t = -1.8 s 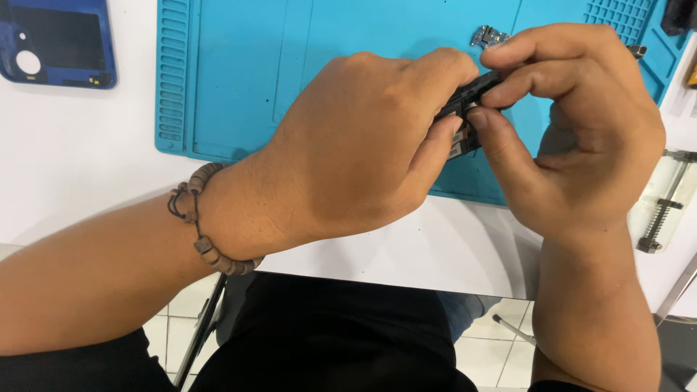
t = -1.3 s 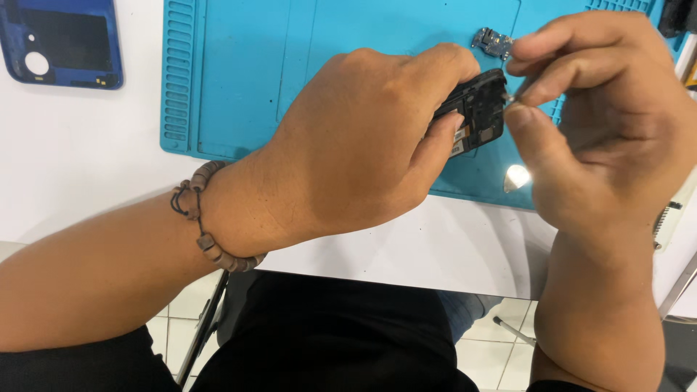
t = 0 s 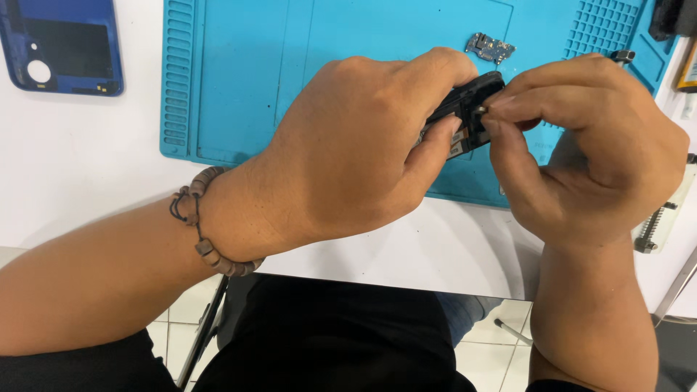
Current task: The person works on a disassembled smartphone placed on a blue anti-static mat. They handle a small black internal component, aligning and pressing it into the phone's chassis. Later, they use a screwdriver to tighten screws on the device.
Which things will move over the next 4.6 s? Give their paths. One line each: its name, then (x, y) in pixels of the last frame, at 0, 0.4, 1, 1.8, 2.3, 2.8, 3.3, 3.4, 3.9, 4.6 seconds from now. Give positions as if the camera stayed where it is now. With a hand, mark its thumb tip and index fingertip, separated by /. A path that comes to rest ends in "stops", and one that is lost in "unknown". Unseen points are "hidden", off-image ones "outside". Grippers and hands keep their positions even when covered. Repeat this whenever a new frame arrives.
opened black smartphone: (444, 124) (441, 127) (437, 128) (434, 129) (433, 130) (437, 132) (439, 137) (438, 139) (439, 144) (440, 132)
tiny round silver vibration motor: (480, 109) hidden hidden hidden hidden (471, 102) (475, 105) (475, 106) (475, 107) (473, 77)
left hand: (447, 122)/(460, 101) (442, 128)/(456, 108) (442, 121)/(451, 100) (449, 120)/(461, 96) (447, 120)/(453, 106) (453, 121)/(468, 101) (460, 117)/(471, 107) (462, 119)/(470, 108) (465, 122)/(474, 116) (470, 100)/(462, 71)
right hand: (499, 100)/(510, 115) (488, 99)/(489, 109) (491, 87)/(483, 96) (498, 88)/(484, 95) (478, 90)/(482, 100) (484, 94)/(498, 112) (491, 104)/(517, 74) (491, 103)/(511, 81) (484, 104)/(504, 96) (516, 56)/(538, 22)

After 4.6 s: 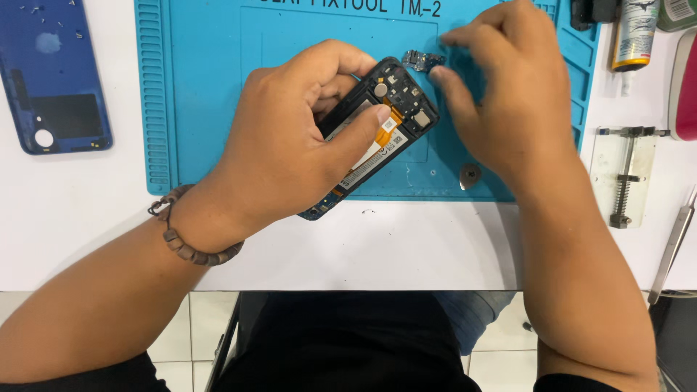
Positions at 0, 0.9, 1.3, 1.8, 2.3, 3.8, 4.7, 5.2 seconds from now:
opened black smartphone: (365, 139) (375, 135) (376, 138) (376, 141) (376, 143) (372, 161) (385, 160) (381, 163)
small blue circuit board: (425, 61) (412, 85) (409, 87) (408, 83) (408, 85) (396, 108) (407, 111) (402, 114)
tiny round silver vibration motor: (381, 90) (380, 86) (383, 92) (385, 93) (386, 96) hidden (383, 119) (376, 124)
left hand: (382, 109)/(372, 87) (386, 105)/(367, 78) (388, 110)/(373, 79) (388, 114)/(387, 72) (388, 117)/(387, 75) (371, 104)/(371, 104) (396, 129)/(391, 104) (391, 129)/(382, 111)
right hand: (444, 65)/(453, 34) (425, 85)/(449, 92) (422, 86)/(444, 89) (430, 82)/(445, 80) (439, 70)/(445, 81) (420, 100)/(428, 104) (428, 115)/(440, 107) (424, 120)/(433, 113)

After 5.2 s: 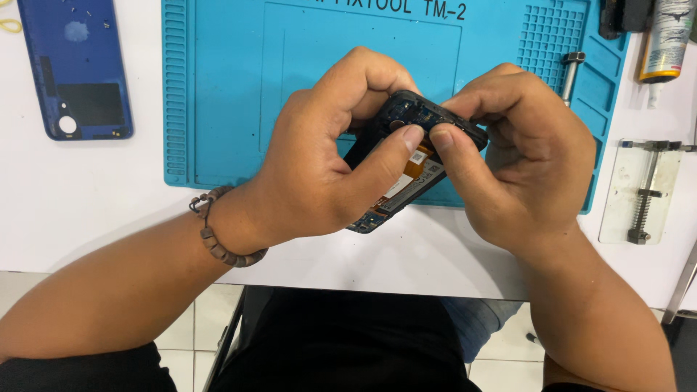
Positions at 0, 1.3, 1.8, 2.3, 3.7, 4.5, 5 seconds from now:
opened black smartphone: (400, 166) (386, 168) (392, 146) (423, 77) (397, 124) (375, 132) (375, 132)
small blue circuit board: (424, 117) (417, 117) (435, 88) (517, 18) (472, 133) stops
black cover plate with camera lens: (636, 14) (636, 14) (636, 14) (636, 14) outside (490, 3) (490, 3)
tiny round silver vibration motor: (396, 125) (387, 125) (439, 69) (495, 9) (470, 116) stops
left hand: (414, 131)/(405, 113) (402, 126)/(398, 115) (413, 105)/(424, 56) (373, 38)/(376, 15) (400, 173)/(404, 91) (394, 169)/(403, 91) (393, 170)/(400, 94)
right hand: (445, 124)/(455, 117) (436, 123)/(447, 123) (459, 94)/(462, 94) (525, 32)/(519, 36) (611, 16)/outside outside (602, 12)/outside

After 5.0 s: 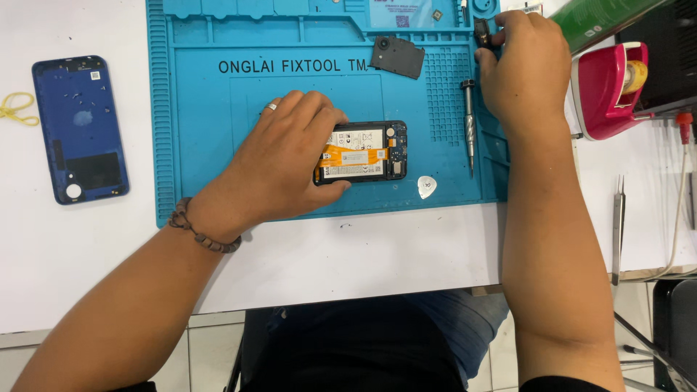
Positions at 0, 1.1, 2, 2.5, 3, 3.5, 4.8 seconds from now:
narrow black speaker cover: (482, 33) (408, 95) (372, 126) (359, 133) (354, 141) (355, 139) (345, 137)
left hand: (348, 186)/(340, 126) (344, 188)/(337, 127) (352, 140)/(349, 131) (339, 139)/(339, 148) (326, 145)/(322, 150) (334, 145)/(330, 152) (330, 135)/(329, 145)
right hand: (483, 51)/(499, 23) (409, 98)/(414, 89) (377, 128)/(373, 113) (364, 136)/(370, 124) (359, 143)/(357, 128) (361, 141)/(353, 137) (346, 149)/(332, 149)

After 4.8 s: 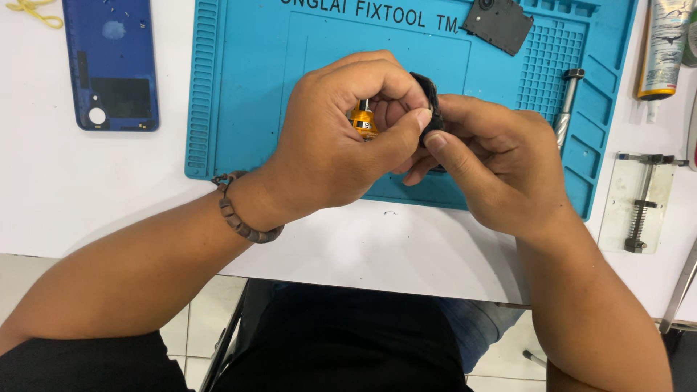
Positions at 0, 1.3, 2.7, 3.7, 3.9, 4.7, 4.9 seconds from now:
narrow black speaker cover: (431, 118) (473, 76) (514, 57) (453, 132) (448, 134) stops
left hand: (420, 115)/(417, 126) (392, 81)/(388, 87) (532, 378)/(503, 362) (409, 166)/(429, 108) (410, 166)/(431, 111) (421, 154)/(432, 154) (421, 154)/(433, 155)
right hand: (431, 134)/(410, 129) (482, 88)/(459, 98) (527, 70)/(509, 32) (454, 127)/(464, 102) (450, 130)/(456, 105) stops

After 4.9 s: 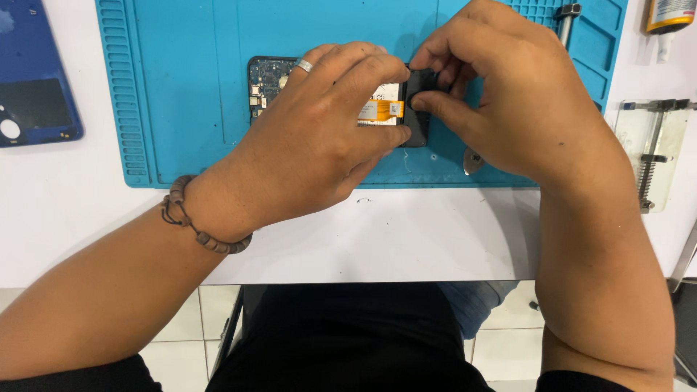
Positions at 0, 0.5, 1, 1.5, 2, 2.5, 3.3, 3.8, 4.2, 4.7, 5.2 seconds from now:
opened black smartphone: (339, 101) (339, 102) (340, 101) (341, 101) (339, 102) (326, 100) (332, 106) (318, 117) (320, 109) (322, 106) (315, 111)
narrow black speaker cover: (418, 107) (421, 105) (421, 106) (418, 108) (418, 109) (414, 93) (388, 91) (376, 118) (380, 105) (377, 95) (373, 101)
left hand: (390, 135)/(402, 134) (389, 132)/(405, 140) (393, 138)/(409, 143) (390, 145)/(396, 119) (399, 145)/(395, 91) (405, 119)/(398, 42) (336, 91)/(335, 72) (339, 130)/(377, 69) (334, 99)/(372, 53) (333, 97)/(362, 73) (316, 101)/(369, 73)
right hand: (429, 100)/(422, 70) (431, 94)/(429, 71) (431, 97)/(425, 72) (432, 100)/(427, 68) (446, 106)/(426, 74) (415, 97)/(435, 37) (431, 114)/(399, 117) (424, 142)/(394, 133) (425, 128)/(397, 129) (426, 123)/(393, 122) (423, 128)/(394, 133)

